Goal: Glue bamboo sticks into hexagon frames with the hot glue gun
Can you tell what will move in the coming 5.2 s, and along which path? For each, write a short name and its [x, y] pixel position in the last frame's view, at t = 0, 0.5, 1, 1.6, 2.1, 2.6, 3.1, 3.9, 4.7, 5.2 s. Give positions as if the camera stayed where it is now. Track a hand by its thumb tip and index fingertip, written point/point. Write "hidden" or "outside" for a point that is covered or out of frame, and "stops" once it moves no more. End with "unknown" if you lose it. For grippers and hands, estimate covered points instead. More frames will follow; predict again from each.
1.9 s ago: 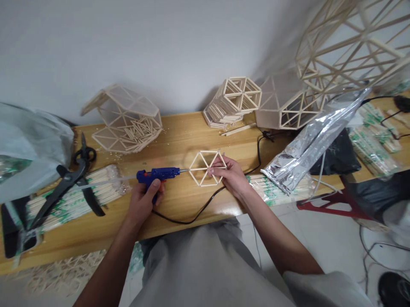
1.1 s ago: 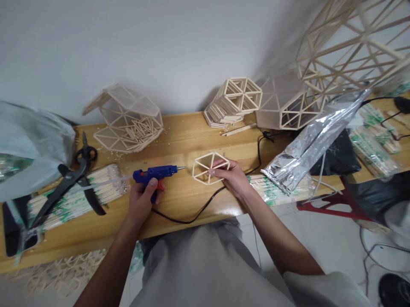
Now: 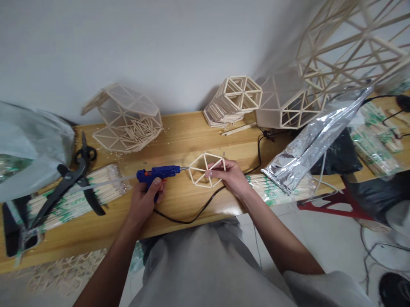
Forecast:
blue hot glue gun: [156, 174] [155, 174] [148, 165] [142, 164] [126, 165] [141, 162] [151, 167] [151, 176] [156, 176] [156, 176]
bamboo hexagon frame: [208, 170] [207, 170] [203, 172] [188, 174] [179, 172] [189, 171] [193, 172] [207, 171] stops
left hand: [161, 176]/[160, 191] [161, 177]/[163, 189] [160, 169]/[164, 176] [171, 174]/[163, 174] [161, 173]/[153, 176] [171, 172]/[162, 173] [178, 175]/[168, 175] [156, 177]/[161, 191] [162, 177]/[160, 190] [163, 177]/[161, 192]
right hand: [205, 174]/[208, 167] [205, 174]/[208, 168] [202, 177]/[204, 168] [219, 158]/[209, 162] [308, 138]/[311, 168] [197, 180]/[208, 165] [192, 176]/[196, 171] [204, 173]/[207, 168] stops

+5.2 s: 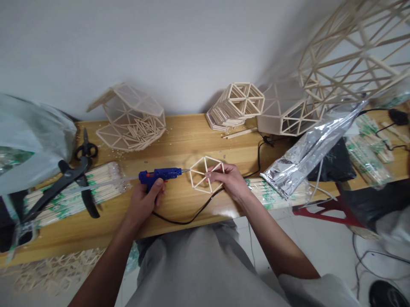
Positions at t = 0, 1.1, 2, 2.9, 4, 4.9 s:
blue hot glue gun: [158, 176] [176, 177] [175, 177] [175, 177] [160, 173] [152, 171]
bamboo hexagon frame: [207, 175] [205, 174] [204, 174] [204, 175] [203, 175] [199, 183]
left hand: [165, 177]/[162, 191] [180, 181]/[175, 198] [179, 181]/[177, 195] [179, 182]/[175, 196] [167, 174]/[171, 186] [178, 181]/[167, 180]

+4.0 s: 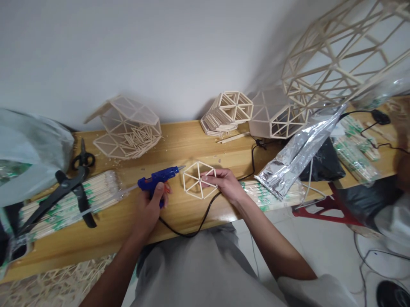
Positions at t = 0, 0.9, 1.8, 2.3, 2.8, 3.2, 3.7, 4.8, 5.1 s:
blue hot glue gun: [157, 179] [145, 180] [149, 178] [148, 178] [130, 179] [132, 179] [92, 186] [116, 189] [121, 194]
bamboo hexagon frame: [199, 180] [195, 188] [197, 190] [193, 201] [209, 184] [195, 199] [175, 185] [244, 107] [236, 100]
left hand: [164, 180]/[168, 192] [174, 187]/[164, 186] [179, 188]/[168, 183] [179, 188]/[169, 183] [164, 182]/[156, 182] [176, 191]/[164, 183] [158, 186]/[150, 183] [157, 186]/[152, 187] [154, 190]/[150, 195]
right hand: [201, 178]/[201, 177] [206, 182]/[197, 182] [201, 191]/[192, 185] [192, 215]/[186, 199] [211, 190]/[207, 174] [196, 207]/[195, 193] [251, 155]/[248, 155] [240, 110]/[237, 103] [231, 105]/[228, 97]

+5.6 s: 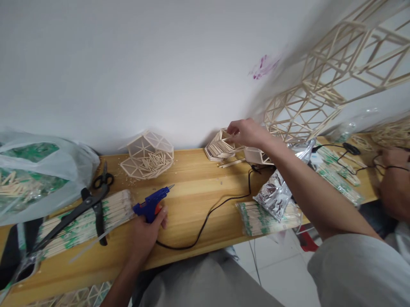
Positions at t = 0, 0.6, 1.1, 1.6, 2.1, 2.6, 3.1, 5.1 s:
blue hot glue gun: [151, 203] [150, 208] [156, 207] [160, 204] [158, 208] stops
lidded bamboo container of short sticks: [148, 158] [148, 158] [157, 160] [208, 180] [218, 184] stops
large black cutter: [92, 201] [92, 201] [92, 201] [92, 201] [92, 201] [88, 199] [144, 187] [184, 214]
left hand: [167, 206]/[163, 215] [153, 208]/[156, 226] [161, 210]/[159, 230] [159, 208]/[154, 228] [82, 217]/[79, 204] [71, 213]/[76, 206] [133, 202]/[134, 193] [33, 268]/[21, 279]
right hand: [229, 140]/[228, 134] [165, 159]/[172, 154] [178, 155]/[177, 163] [226, 175]/[225, 180] [241, 182]/[236, 179] [258, 190]/[251, 180] [140, 213]/[144, 201] [184, 224]/[182, 231]

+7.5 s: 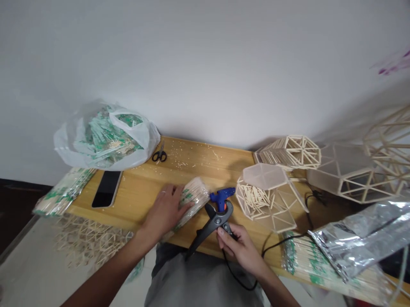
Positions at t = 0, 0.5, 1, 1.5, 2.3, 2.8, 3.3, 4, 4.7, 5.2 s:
small black scissors: [160, 154] [160, 153] [154, 169] [117, 187] [140, 180] [150, 176] [136, 182] [131, 190] [153, 179] [157, 171]
left hand: [189, 200]/[184, 188] [166, 157]/[158, 154] [155, 175]/[153, 170] [118, 194]/[116, 187] [140, 187]/[140, 180] [150, 182]/[152, 176] [135, 189]/[135, 183] [134, 194]/[129, 189] [159, 185]/[152, 175] [160, 177]/[159, 168]

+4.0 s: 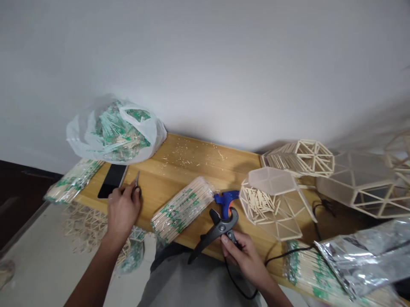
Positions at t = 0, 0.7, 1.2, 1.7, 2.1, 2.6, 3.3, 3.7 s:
small black scissors: [136, 184] [157, 175] [162, 167] [166, 168] [150, 163] [159, 157] [165, 154] [163, 146]
left hand: [138, 188]/[134, 183] [163, 181]/[157, 171] [164, 173]/[163, 164] [167, 175]/[169, 167] [158, 164]/[153, 157] [163, 160]/[160, 152] [166, 158]/[167, 153] [168, 150]/[167, 146]

